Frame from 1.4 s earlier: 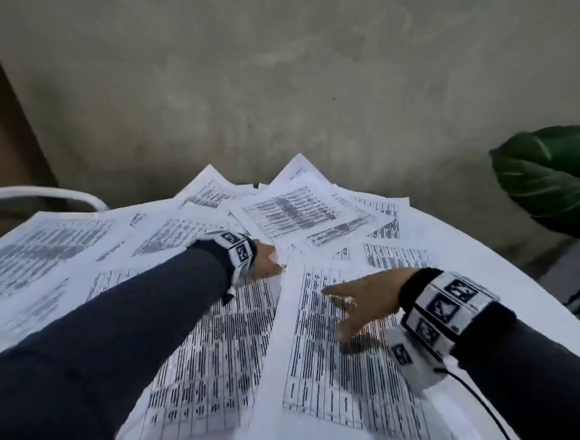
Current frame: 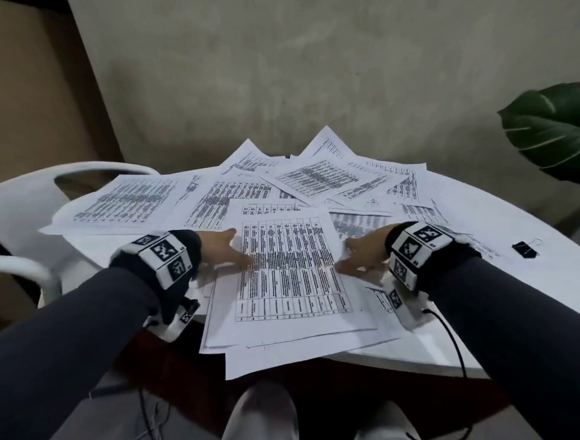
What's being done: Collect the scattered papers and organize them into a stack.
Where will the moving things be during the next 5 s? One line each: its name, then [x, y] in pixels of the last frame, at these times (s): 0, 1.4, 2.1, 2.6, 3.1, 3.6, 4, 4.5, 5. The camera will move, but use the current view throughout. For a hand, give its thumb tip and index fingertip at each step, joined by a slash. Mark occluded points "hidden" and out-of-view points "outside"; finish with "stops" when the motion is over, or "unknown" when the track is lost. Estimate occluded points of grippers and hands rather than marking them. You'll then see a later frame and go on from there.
stack of printed papers: [290, 277] [289, 280] [266, 280] [264, 210] [278, 272] [283, 299] [261, 319] [246, 307] [293, 100]
left hand: [251, 260]/[231, 231] [238, 258]/[231, 251] [218, 258]/[228, 243] [205, 220]/[214, 198] [227, 253]/[233, 259] [233, 275]/[243, 270] [227, 279]/[239, 262] [207, 288]/[221, 239] [237, 118]/[215, 78]
right hand: [329, 263]/[358, 263] [354, 257]/[367, 245] [331, 259]/[345, 246] [320, 192]/[328, 224] [351, 239]/[360, 232] [340, 266]/[351, 265] [351, 253]/[356, 261] [341, 266]/[347, 279] [356, 104]/[367, 93]

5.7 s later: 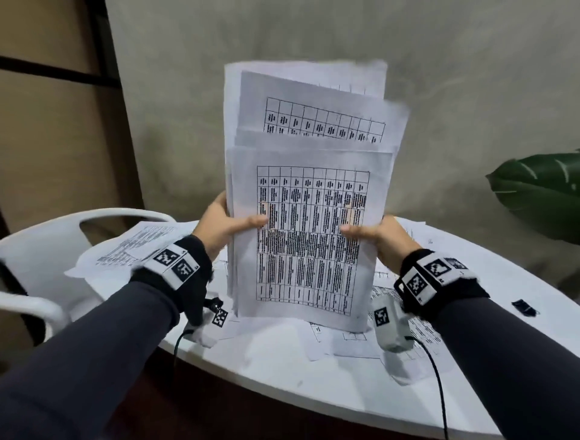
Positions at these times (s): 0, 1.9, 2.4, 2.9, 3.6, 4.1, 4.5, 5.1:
stack of printed papers: [310, 209] [243, 245] [269, 255] [235, 248] [260, 264] [252, 230] [299, 243] [219, 262]
few printed table sheets: hidden [321, 259] [329, 253] [366, 233] hidden hidden hidden hidden
printed table sheet: [127, 248] [127, 248] [127, 248] [127, 248] [127, 248] [127, 248] [166, 255] hidden
left hand: [269, 221]/[253, 193] [214, 248]/[203, 249] [238, 256]/[221, 257] [199, 255]/[192, 256] [226, 223]/[226, 246] [218, 244]/[221, 237] [182, 278]/[171, 268] [172, 261]/[158, 270]
right hand: [332, 232]/[344, 227] [349, 262]/[357, 249] [350, 257]/[355, 257] [384, 239]/[387, 237] [302, 257]/[304, 255] [285, 241]/[294, 237] [320, 254]/[327, 251] [257, 262]/[262, 258]

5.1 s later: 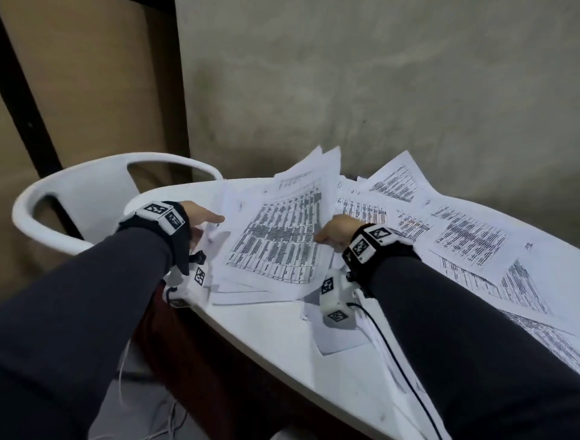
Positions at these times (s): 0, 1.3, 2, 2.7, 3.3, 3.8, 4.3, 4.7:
stack of printed papers: [276, 234] [260, 238] [283, 249] [279, 142] [397, 26] [387, 145] [383, 161] [394, 132]
left hand: [225, 225]/[209, 235] [206, 245]/[200, 243] [230, 240]/[220, 241] [222, 169]/[210, 160] [297, 59]/[276, 44] [344, 155]/[313, 153] [356, 152]/[318, 139] [345, 157]/[331, 150]
right hand: [319, 240]/[328, 238] [360, 272]/[350, 255] [364, 256]/[367, 249] [389, 253]/[396, 258] [420, 80]/[434, 81] [423, 148]/[435, 168] [424, 139]/[425, 149] [426, 148]/[440, 161]

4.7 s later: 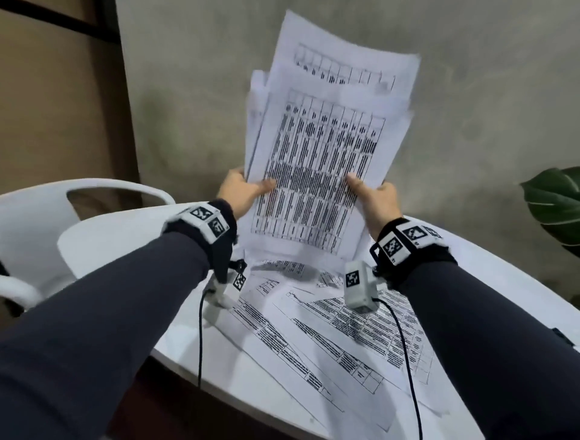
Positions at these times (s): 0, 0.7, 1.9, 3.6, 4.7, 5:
stack of printed papers: [319, 159] [280, 191] [227, 247] [212, 289] [260, 291] [246, 282]
bunch of printed sheets: hidden [354, 263] [333, 221] [343, 291] hidden hidden
left hand: [277, 181]/[268, 175] [244, 214]/[239, 207] [180, 249]/[178, 245] [151, 313]/[131, 305] [220, 271]/[190, 286] [202, 295]/[185, 294]
right hand: [347, 172]/[362, 182] [340, 251]/[348, 238] [361, 222]/[367, 228] [376, 314]/[391, 310] [314, 279]/[329, 269] [320, 260]/[328, 256]

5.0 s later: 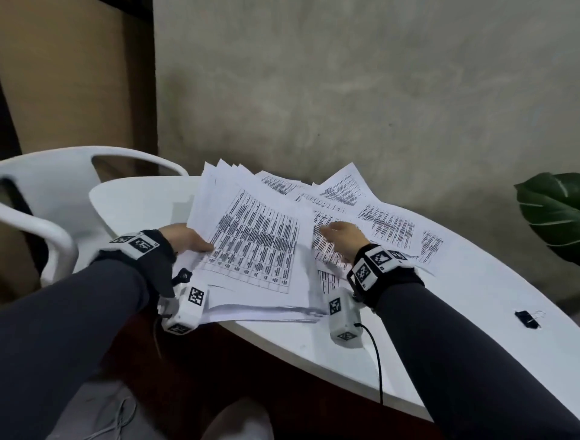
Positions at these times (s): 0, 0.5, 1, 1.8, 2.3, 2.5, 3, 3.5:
stack of printed papers: [254, 243] [229, 234] [243, 240] [233, 233] [239, 228] [243, 224] [254, 220] [249, 224]
bunch of printed sheets: [388, 225] [388, 225] [388, 225] [338, 255] [367, 239] [382, 233] [415, 142] [328, 156]
left hand: [215, 248]/[199, 248] [183, 241]/[172, 239] [203, 240]/[186, 238] [192, 239]/[175, 237] [195, 231]/[178, 227] [203, 228]/[187, 226] [214, 221]/[202, 222] [211, 221]/[198, 221]
right hand: [320, 229]/[328, 229] [333, 268]/[335, 262] [316, 249]/[333, 243] [363, 269]/[383, 267] [397, 251]/[403, 252] [416, 235]/[419, 239] [431, 170]/[438, 168] [350, 162]/[355, 166]

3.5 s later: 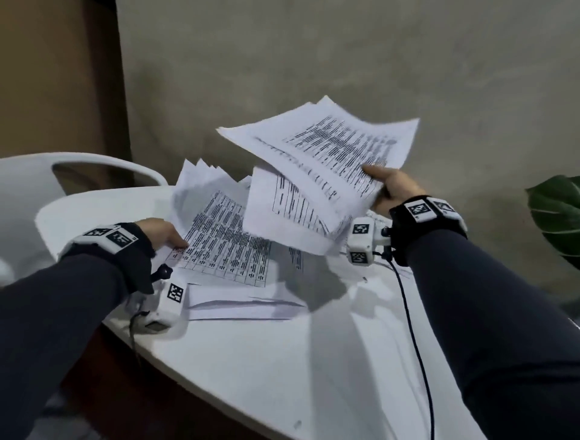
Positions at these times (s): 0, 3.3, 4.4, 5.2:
stack of printed papers: [231, 245] [234, 254] [250, 290] [228, 295]
few curled printed sheets: hidden [333, 288] [383, 219] [325, 284]
left hand: [184, 246]/[170, 245] [187, 260]/[177, 246] [190, 291]/[174, 284] [188, 284]/[175, 274]
right hand: [348, 172]/[354, 175] [315, 272]/[332, 254] [411, 210]/[441, 163] [352, 270]/[363, 239]

